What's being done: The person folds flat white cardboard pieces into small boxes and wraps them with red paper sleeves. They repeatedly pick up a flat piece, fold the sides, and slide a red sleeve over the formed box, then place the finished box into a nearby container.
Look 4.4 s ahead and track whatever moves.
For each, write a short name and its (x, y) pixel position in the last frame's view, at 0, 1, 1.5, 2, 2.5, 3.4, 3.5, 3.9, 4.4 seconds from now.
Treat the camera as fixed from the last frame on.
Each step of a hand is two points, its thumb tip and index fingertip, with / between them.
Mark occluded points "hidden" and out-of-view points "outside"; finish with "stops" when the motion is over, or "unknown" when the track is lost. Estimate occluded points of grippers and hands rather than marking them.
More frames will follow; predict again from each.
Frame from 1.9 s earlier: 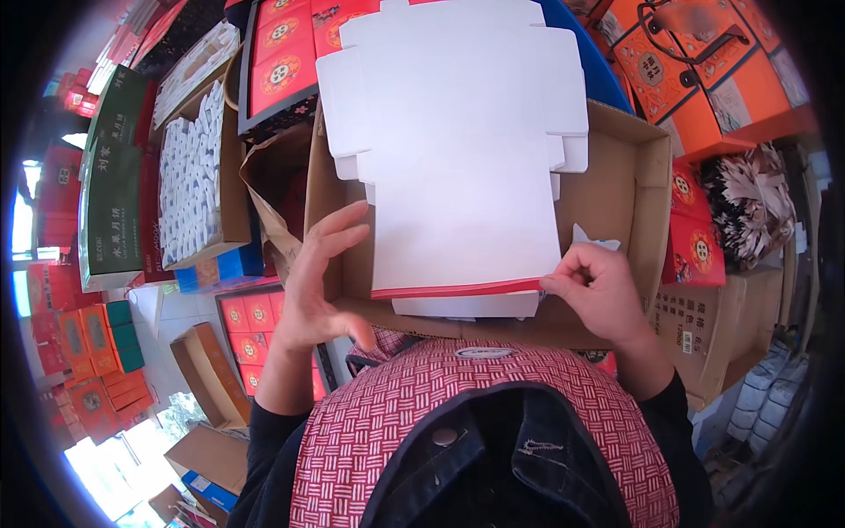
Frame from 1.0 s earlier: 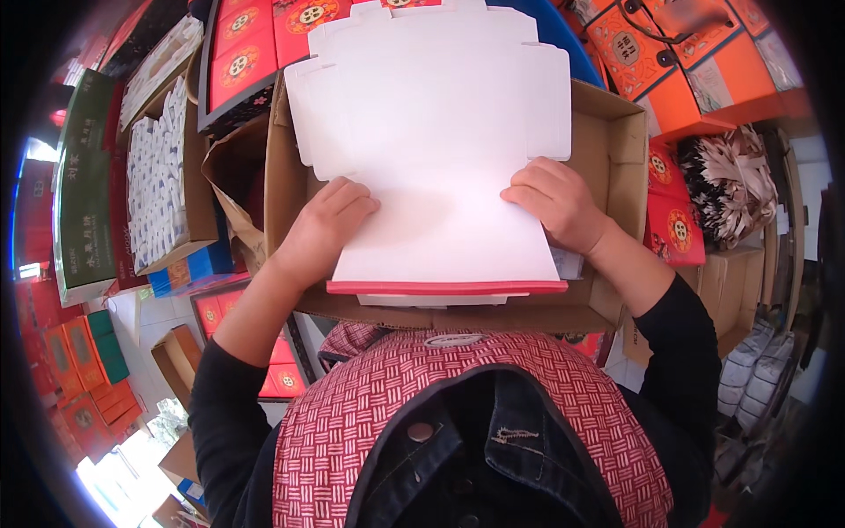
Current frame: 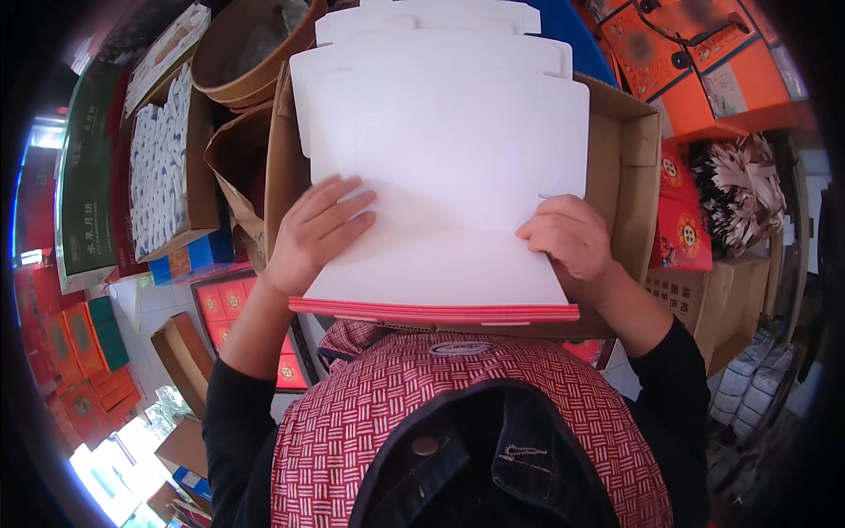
red cardboard box with white interior: (440, 185) (443, 187) (441, 158) (444, 227) (440, 220) (448, 222) (450, 225) (438, 231) (436, 238)
stack of red-and-white box blanks: (440, 198) (443, 199) (441, 163) (445, 242) (439, 240) (449, 239) (450, 244) (437, 250) (434, 250)
left hand: (356, 236)/(366, 213) (381, 237)/(380, 217) (386, 224)/(372, 209) (363, 268)/(382, 247) (383, 159)/(406, 87) (381, 172)/(383, 114) (377, 169)/(383, 118) (385, 176)/(388, 136) (392, 172)/(400, 159)
right hand: (529, 244)/(532, 236) (523, 226)/(523, 213) (524, 221)/(529, 211) (499, 125)/(506, 82) (496, 142)/(507, 98) (541, 190)/(546, 167) (541, 186)/(536, 165) (501, 168)/(497, 146) (496, 172)/(497, 167)

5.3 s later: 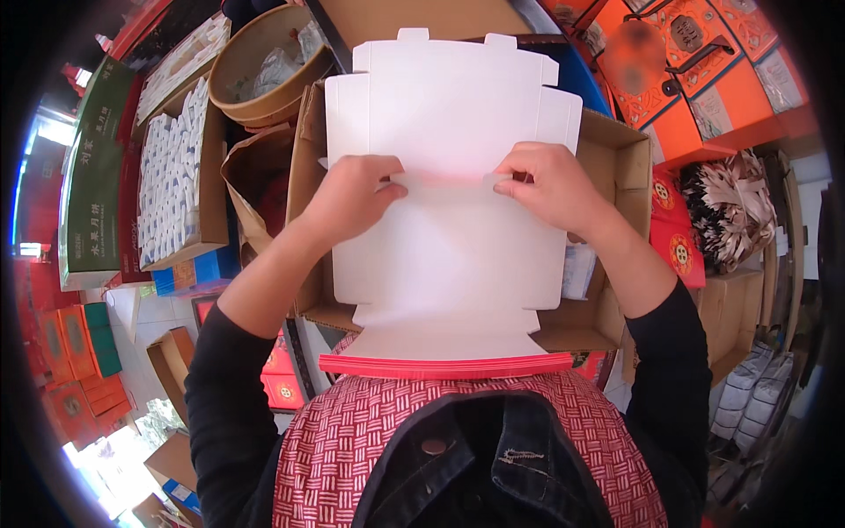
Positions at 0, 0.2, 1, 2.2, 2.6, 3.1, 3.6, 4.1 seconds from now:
red cardboard box with white interior: (446, 261) (446, 259) (450, 270) (430, 291) (428, 259) (451, 232) hidden (491, 290)
stack of red-and-white box blanks: (446, 271) (446, 270) (452, 283) (418, 324) (414, 407) (414, 407) (462, 297) (266, 313)
left hand: (397, 191)/(399, 179) (404, 178)/(409, 170) (310, 235)/(336, 204) (351, 405)/(362, 313) (248, 325)/(219, 190) (249, 136)/(252, 75) unknown
right hand: (504, 187)/(504, 177) (495, 178)/(494, 175) (570, 246)/(571, 223) (463, 354)/(469, 356) (566, 176)/(572, 182) (576, 79)/(580, 60) (379, 315)/(347, 276) (502, 175)/(451, 204)

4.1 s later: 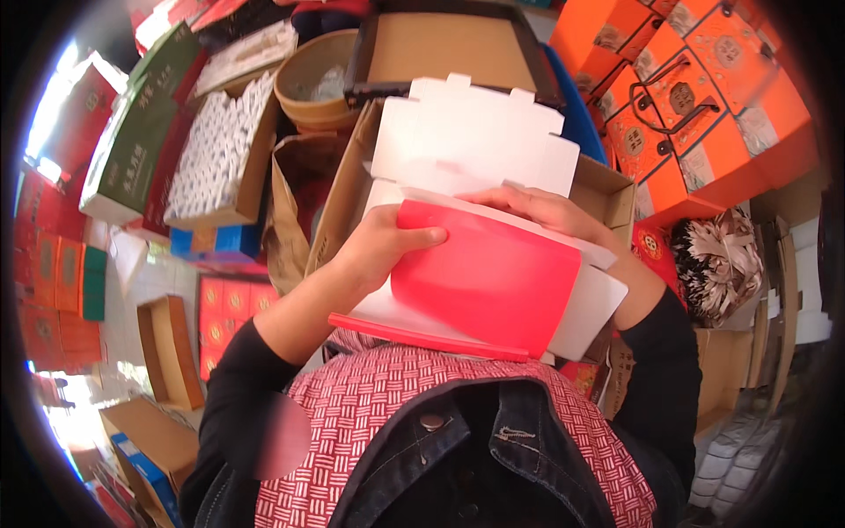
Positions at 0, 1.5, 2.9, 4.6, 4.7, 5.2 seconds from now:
red cardboard box with white interior: (485, 275) (426, 265) (452, 244) (437, 254) (438, 255) (438, 212)
left hand: (443, 234)/(446, 225) (417, 266)/(415, 255) (431, 226)/(438, 234) (384, 235)/(390, 244) (384, 235)/(389, 245) (391, 138)/(390, 145)
right hand: (503, 180)/(463, 202) (424, 226)/(384, 212) (465, 222)/(434, 211) (438, 247)/(414, 237) (438, 250)/(414, 238) (510, 236)/(488, 174)

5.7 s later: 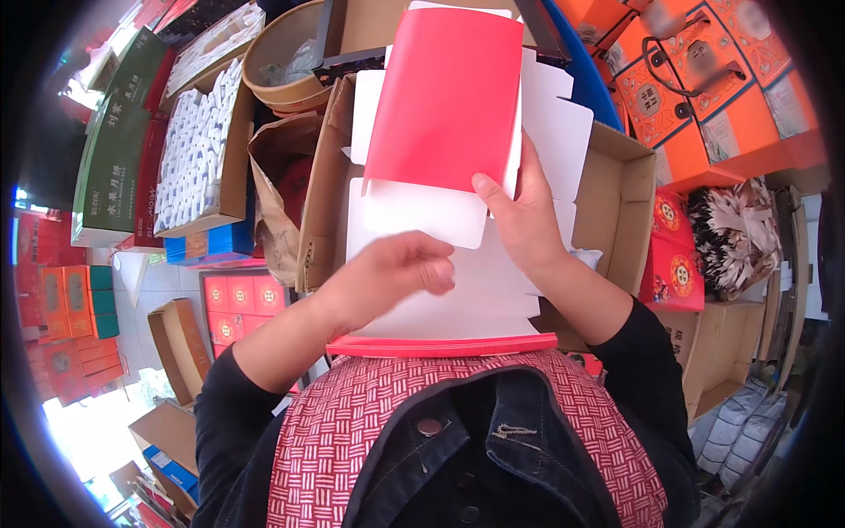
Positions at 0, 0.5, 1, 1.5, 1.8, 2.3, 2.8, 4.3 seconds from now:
red cardboard box with white interior: (446, 108) (411, 99) (391, 115) (385, 113) (377, 111) (371, 115) (369, 111) (454, 196)
left hand: (446, 269)/(452, 258) (428, 177)/(444, 177) (429, 177)/(426, 152) (423, 172)/(424, 150) (429, 179)/(421, 152) (426, 183)/(421, 158) (426, 183)/(422, 157) (396, 125)/(412, 105)
right hand: (481, 175)/(501, 119) (471, 197)/(482, 134) (452, 153)/(450, 130) (458, 150)/(451, 127) (454, 153)/(451, 130) (442, 168)/(447, 137) (442, 177)/(445, 141) (507, 134)/(493, 128)

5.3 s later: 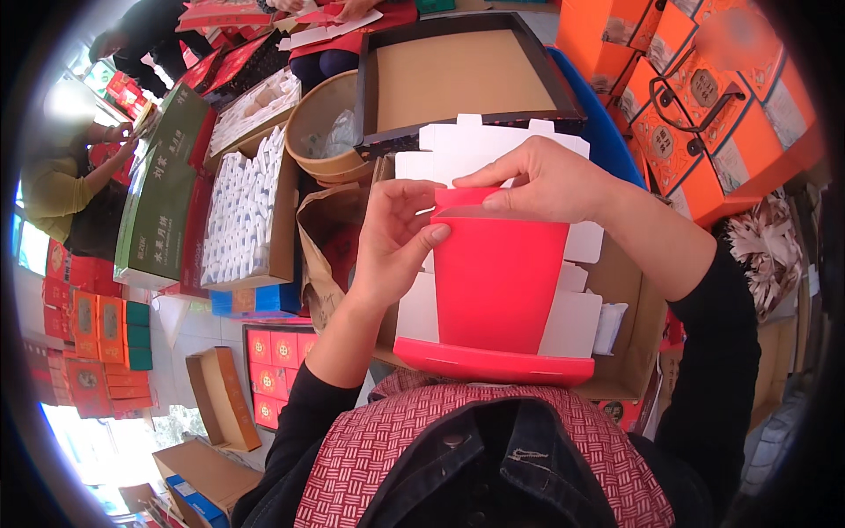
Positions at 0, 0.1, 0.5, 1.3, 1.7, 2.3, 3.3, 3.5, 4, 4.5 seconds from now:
red cardboard box with white interior: (498, 277) (498, 277) (496, 277) (497, 277) (497, 279) (501, 275) (436, 196) (282, 188) (475, 248) (483, 265)
small white plastic packet: (609, 327) (609, 327) (609, 327) (609, 327) (609, 327) (609, 327) (609, 327) (609, 327) (595, 361) (589, 282)
left hand: (445, 228)/(425, 189) (446, 230)/(429, 187) (442, 231)/(447, 211) (475, 235)/(466, 205) (469, 227)/(468, 207) (459, 214)/(462, 205) (318, 203)/(349, 213) (247, 251)/(276, 234) (376, 263)/(414, 274) (399, 272)/(435, 298)
right hand: (495, 208)/(459, 191) (494, 207)/(461, 191) (499, 195)/(486, 187) (539, 207)/(535, 200) (515, 205)/(513, 207) (549, 204)/(553, 204) (606, 141)/(578, 108) (612, 207)/(609, 206) (595, 343)/(599, 339) (628, 232)/(617, 235)

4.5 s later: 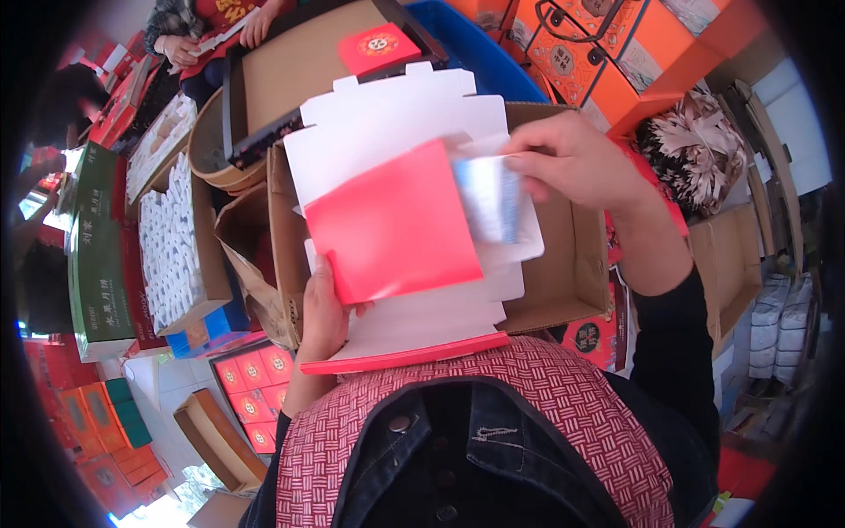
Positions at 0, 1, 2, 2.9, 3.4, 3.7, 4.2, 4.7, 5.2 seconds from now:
red cardboard box with white interior: (396, 222) (395, 256) (403, 248) (397, 242) (395, 250) (399, 247) (400, 253) (402, 256) (406, 249)
left hand: (315, 253)/(359, 269) (321, 210)/(323, 176) (343, 199)/(358, 190) (341, 210)/(330, 166) (346, 208)/(353, 172) (350, 205)/(361, 188) (351, 204)/(356, 189) (383, 226)/(370, 183) (362, 194)/(375, 191)
right hand: (528, 142)/(518, 149) (435, 195)/(427, 151) (444, 141)/(436, 159) (403, 172)/(374, 166) (384, 189)/(379, 183) (421, 137)/(409, 142) (439, 185)/(432, 167) (447, 189)/(436, 186) (454, 201)/(432, 173)

